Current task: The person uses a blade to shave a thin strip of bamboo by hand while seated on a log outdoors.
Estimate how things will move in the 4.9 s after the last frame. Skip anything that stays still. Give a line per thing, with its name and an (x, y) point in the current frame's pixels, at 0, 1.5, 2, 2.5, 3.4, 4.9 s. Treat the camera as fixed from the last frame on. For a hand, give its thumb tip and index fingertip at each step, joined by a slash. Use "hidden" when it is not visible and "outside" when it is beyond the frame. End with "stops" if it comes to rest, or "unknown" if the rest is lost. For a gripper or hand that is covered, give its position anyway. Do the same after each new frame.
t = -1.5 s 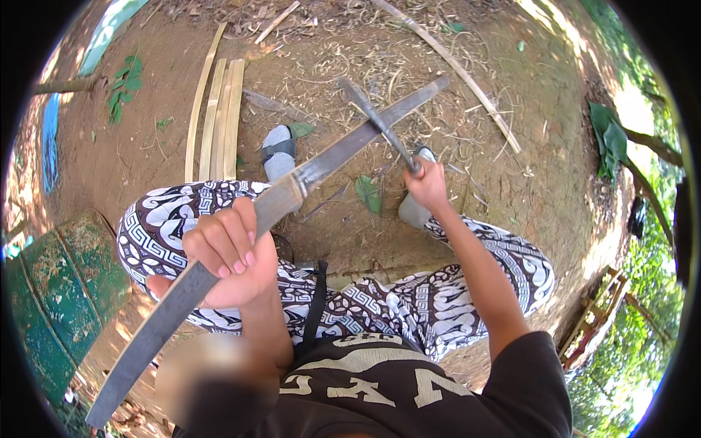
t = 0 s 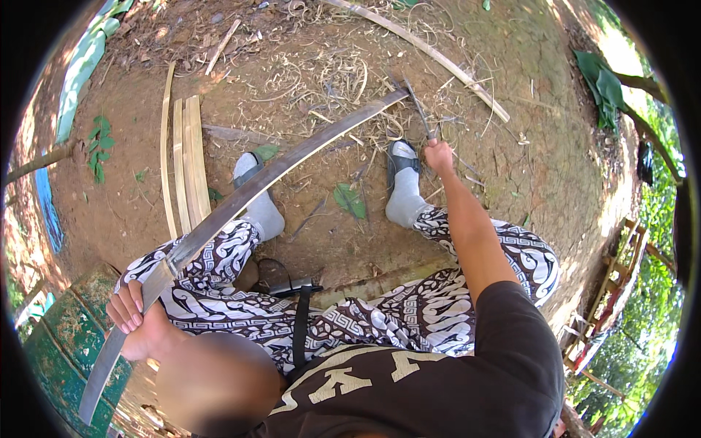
long dark-skinned bamboo strip: (186, 252) (206, 300) (206, 305) (210, 299) (221, 285) (202, 268)
machete with reddish wooden handle: (419, 112) (195, 236) (205, 227) (265, 190) (273, 179) (400, 98)
left hand: (99, 327)/(123, 332) (122, 378)/(176, 360) (126, 385)/(179, 362) (123, 384)/(175, 361) (119, 390)/(168, 363) (92, 358)/(134, 359)
right hand: (429, 142)/(435, 147) (276, 291)/(292, 294) (281, 287)/(297, 291) (314, 269)/(324, 271) (344, 221)/(355, 227) (422, 127)/(432, 131)

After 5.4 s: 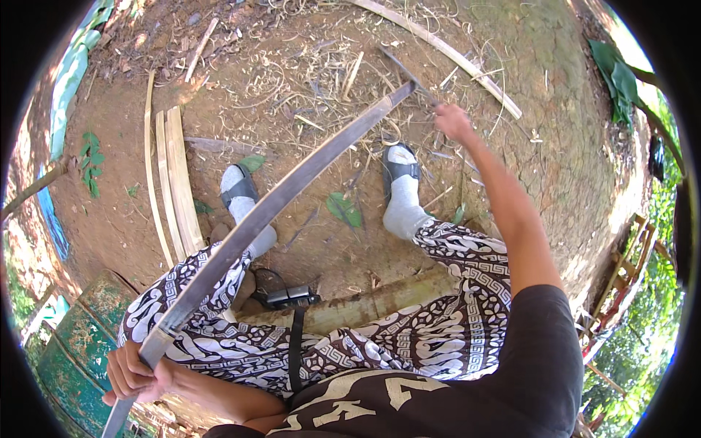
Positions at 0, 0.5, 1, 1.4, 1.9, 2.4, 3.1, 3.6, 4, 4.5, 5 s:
long dark-skinned bamboo strip: (186, 304) (187, 310) (191, 315) (190, 311) (190, 312) (187, 308) (177, 322) (173, 369) (174, 417) (344, 269) (401, 350)
machete with reddish wooden handle: (414, 82) (402, 85) (392, 96) (407, 87) (415, 96) (414, 92) (309, 135) (338, 156) (398, 132) (658, 199) (667, 182)
left hand: (107, 395)/(137, 395) (108, 400)/(140, 396) (110, 403)/(145, 400) (109, 402)/(143, 396) (111, 403)/(144, 397) (112, 400)/(149, 394) (111, 392)/(150, 393) (114, 386)/(151, 390) (110, 410)/(153, 421) (256, 390)/(275, 380) (271, 412)/(246, 394)
right hand: (434, 112)/(442, 122) (426, 119)/(434, 128) (419, 125)/(428, 133) (431, 120)/(439, 128) (433, 127)/(440, 132) (434, 127)/(440, 136) (349, 201)/(363, 209) (363, 197)/(369, 207) (376, 176)/(353, 197) (517, 210)/(523, 221) (551, 191)/(557, 208)

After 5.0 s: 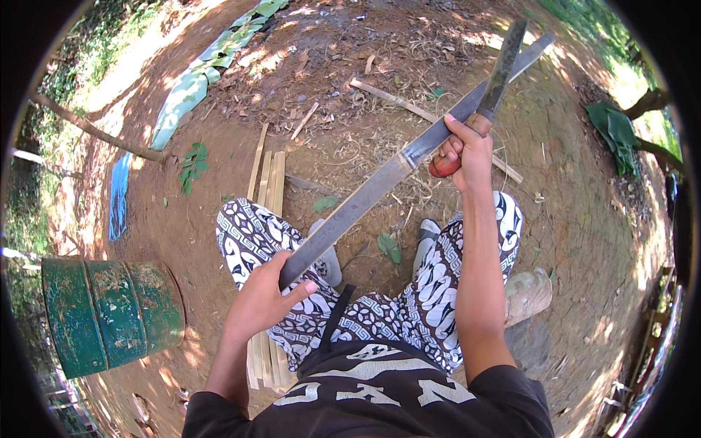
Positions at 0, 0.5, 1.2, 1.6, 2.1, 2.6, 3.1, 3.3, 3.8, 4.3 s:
long dark-skinned bamboo strip: (407, 160) (427, 157) (417, 168) (387, 201) (405, 165) (412, 157) (414, 163) (412, 167) (410, 164) (411, 172)
machete with reddish wooden handle: (494, 90) (472, 94) (428, 154) (394, 173) (418, 159) (349, 226) (359, 255) (396, 205) (347, 247) (363, 230)
left hand: (312, 282)/(297, 268) (366, 272)/(359, 276) (378, 219)/(392, 231) (344, 235)/(363, 246) (348, 270)/(362, 275) (371, 259)/(379, 266) (376, 266)/(379, 276) (374, 274)/(378, 282) (373, 274)/(380, 279) (363, 277)/(365, 290)
right hand: (448, 116)/(458, 125) (445, 131)/(453, 147) (412, 200)/(417, 210) (374, 219)/(383, 231) (399, 201)/(407, 218) (395, 270)/(405, 268) (409, 268)/(415, 266) (429, 237)/(434, 241) (399, 274)/(406, 270) (407, 262)/(412, 264)

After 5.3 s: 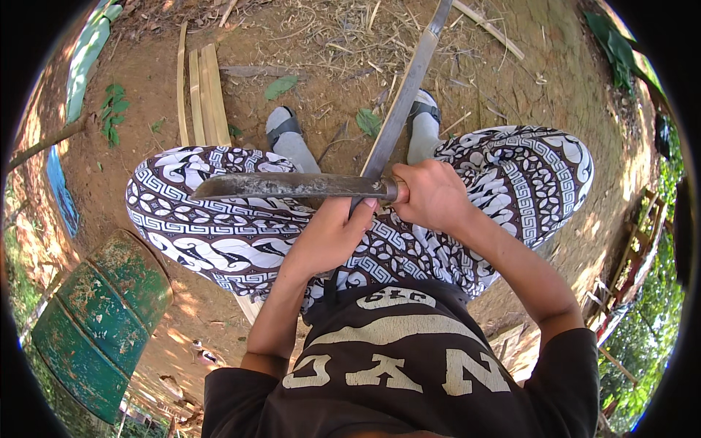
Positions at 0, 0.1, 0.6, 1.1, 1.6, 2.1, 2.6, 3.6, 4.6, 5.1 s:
long dark-skinned bamboo strip: (430, 36) (431, 39) (428, 42) (423, 17) outside outside outside outside outside outside
machete with reddish wooden handle: (318, 186) (319, 188) (328, 184) (510, 19) (307, 140) (305, 155) (325, 135) outside (307, 137) (301, 144)
left hand: (375, 201)/(375, 213) (375, 204)/(377, 209) (371, 196)/(372, 203) (358, 199)/(364, 217) (371, 149)/(373, 158) (364, 151)/(365, 168) (367, 147)/(371, 150) (348, 168)/(357, 174) (362, 151)/(364, 155) (366, 149)/(370, 161)
right hand: (399, 191)/(406, 187) (402, 191)/(409, 187) (404, 182)/(409, 171) (503, 79)/(506, 91) (402, 142)/(410, 134) (392, 139)/(395, 132) (400, 121)/(407, 112) (509, 33)/(512, 42) (390, 131)/(394, 124) (389, 131)/(391, 123)

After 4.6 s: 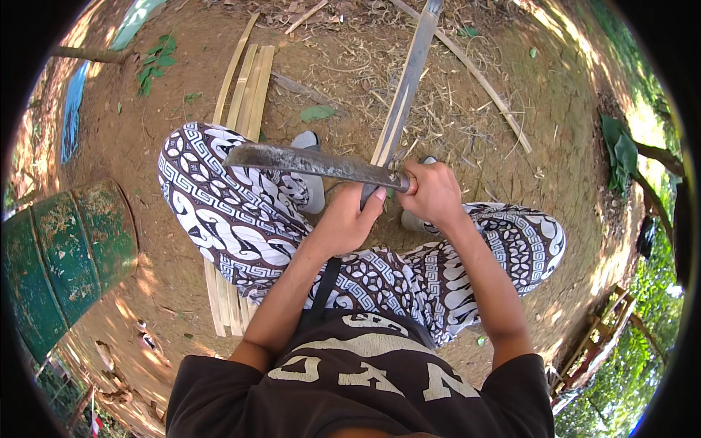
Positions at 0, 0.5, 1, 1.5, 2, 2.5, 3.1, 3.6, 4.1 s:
long dark-skinned bamboo strip: (429, 19) (430, 25) (425, 26) (397, 15) (422, 22) (410, 25) (473, 59) (548, 133) (535, 130)
machete with reddish wooden handle: (337, 168) (329, 172) (328, 177) (448, 82) (333, 179) (486, 79) (382, 127) (449, 135) (452, 127)
left hand: (383, 195)/(382, 199) (388, 195)/(386, 205) (380, 197)/(386, 195) (380, 184)/(382, 191) (384, 197)/(387, 200) (379, 200)/(381, 205) (392, 195)/(391, 199) (427, 208)/(421, 210) (427, 202)/(423, 204)
right hand: (407, 186)/(411, 181) (405, 186)/(409, 180) (400, 187)/(407, 181) (457, 142)/(461, 147) (405, 192)/(409, 184) (480, 129)/(484, 139) (436, 180)/(440, 176) (446, 199)/(451, 199) (443, 194)/(444, 192)

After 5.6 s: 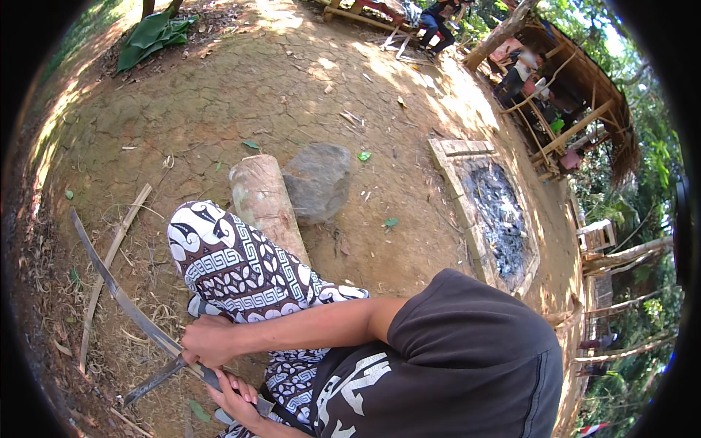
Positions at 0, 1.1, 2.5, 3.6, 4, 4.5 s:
long dark-skinned bamboo strip: (117, 292) (97, 324) (92, 381) (111, 405) (103, 404) (116, 409)
machete with reddish wooden handle: (161, 377) (154, 374) (238, 416) (197, 400) (221, 411) (91, 295)
left hand: (214, 372)/(216, 367) (216, 385)/(221, 383) (231, 394)/(232, 389) (225, 402)/(232, 395) stops
right hand: (212, 361)/(207, 360) (200, 360)/(204, 354) (226, 371)/(216, 368) (192, 359)/(189, 353) (202, 367)/(197, 365) (133, 287)/(140, 278)

